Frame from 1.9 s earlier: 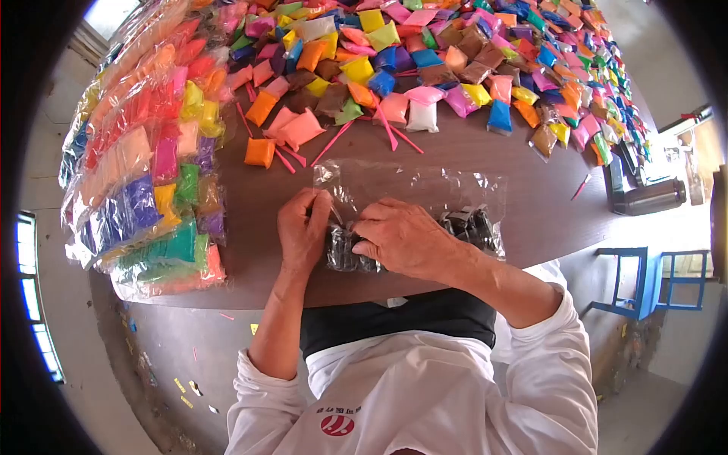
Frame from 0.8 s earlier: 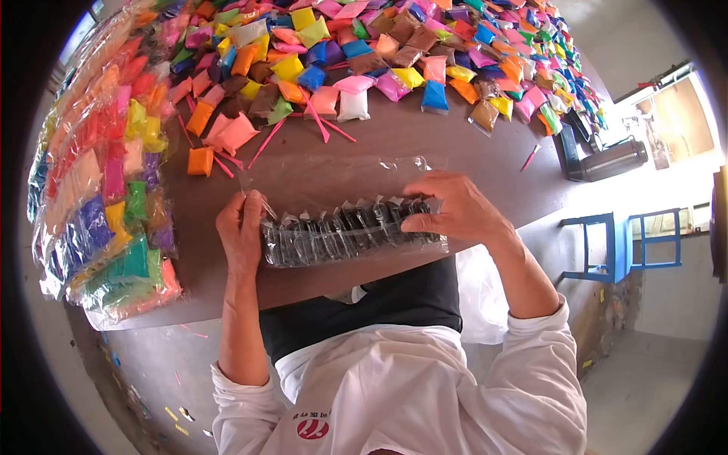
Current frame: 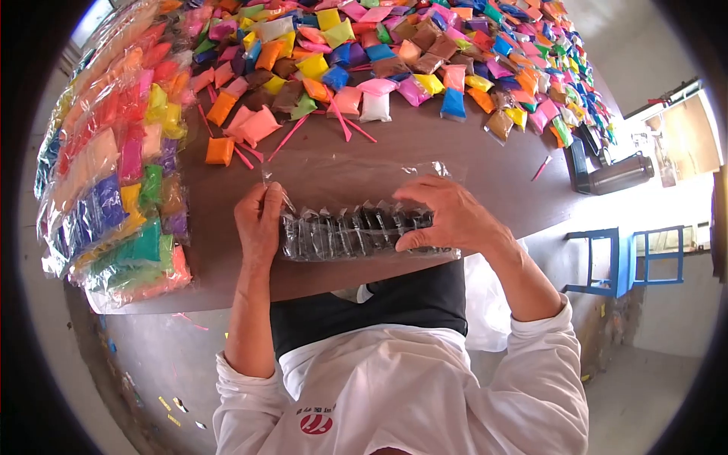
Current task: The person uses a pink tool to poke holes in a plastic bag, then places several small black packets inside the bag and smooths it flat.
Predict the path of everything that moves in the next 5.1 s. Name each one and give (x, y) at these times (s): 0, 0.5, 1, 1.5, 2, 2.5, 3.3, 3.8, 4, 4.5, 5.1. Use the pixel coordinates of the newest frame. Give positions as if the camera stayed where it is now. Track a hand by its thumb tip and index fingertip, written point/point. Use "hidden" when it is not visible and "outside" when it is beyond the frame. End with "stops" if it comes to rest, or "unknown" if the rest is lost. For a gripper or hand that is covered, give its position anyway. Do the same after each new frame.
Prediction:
left hand: (277, 185)/(282, 199) (276, 184)/(280, 201) (275, 187)/(278, 204) (275, 187)/(283, 199) (276, 187)/(282, 199) (275, 187)/(278, 202) (287, 208)/(283, 205) (338, 224)/(339, 217) (338, 221)/(337, 217) (334, 220)/(330, 220) (336, 219)/(333, 222)
right hand: (402, 251)/(398, 197) (381, 253)/(373, 195) (349, 258)/(351, 216) (324, 250)/(327, 215) (404, 246)/(414, 211) (380, 247)/(391, 200) (353, 234)/(356, 220) (376, 226)/(380, 193) (404, 230)/(419, 200) (403, 225)/(408, 196) (397, 228)/(398, 186)

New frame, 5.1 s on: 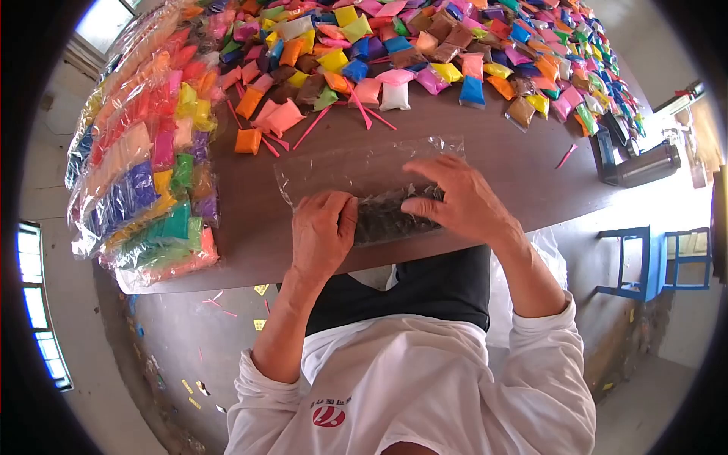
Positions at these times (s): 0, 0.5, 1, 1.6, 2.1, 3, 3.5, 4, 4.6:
left hand: (351, 200)/(350, 203) (351, 207)/(348, 208) (352, 206)/(350, 208) (352, 208)/(352, 205) (349, 223)/(354, 208) (264, 225)/(289, 234) (296, 237)/(296, 249) (298, 241)/(298, 243) (299, 244)/(297, 247)
right hand: (409, 208)/(411, 168) (380, 205)/(376, 139) (386, 174)/(388, 167) (398, 215)/(396, 212) (394, 218)/(389, 216) (396, 218)/(390, 214) (401, 217)/(396, 215) (498, 141)/(497, 170) (469, 162)/(469, 174)

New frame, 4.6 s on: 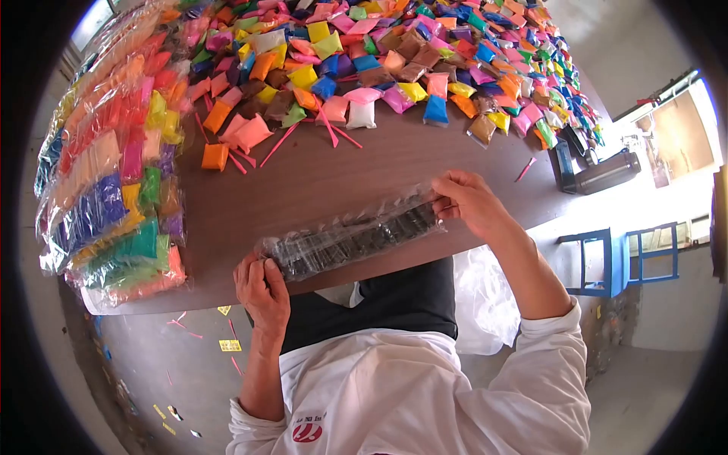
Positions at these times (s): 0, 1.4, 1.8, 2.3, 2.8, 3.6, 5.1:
clear plastic bag of black packets: (356, 237) (349, 240) (344, 240) (345, 208) (337, 189) (348, 225) (343, 246)
left hand: (269, 262)/(267, 265) (276, 265)/(274, 273) (267, 266)/(267, 272) (257, 264)/(266, 268) (264, 261)/(267, 270) (252, 299)/(277, 316) (277, 299)/(298, 309)
right hand: (435, 179)/(434, 191) (379, 260)/(370, 230) (381, 250)/(371, 231) (355, 187)/(366, 186) (321, 213)/(316, 166) (346, 253)/(318, 216) (431, 195)/(435, 198)

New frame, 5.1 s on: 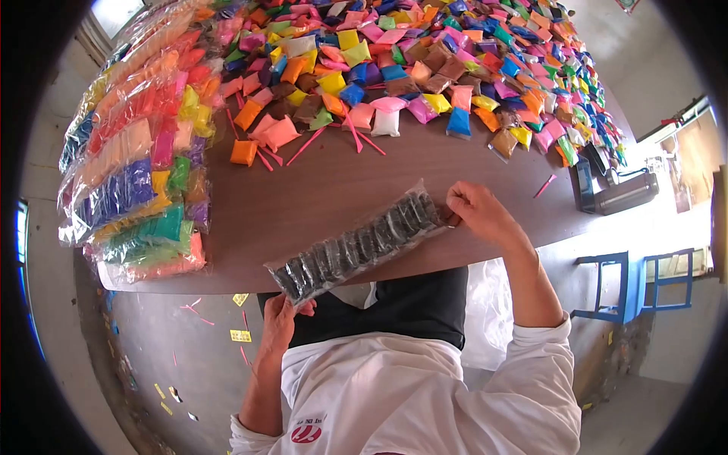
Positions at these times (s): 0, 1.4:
right hand: (447, 205)/(452, 208) (412, 215)/(418, 205)

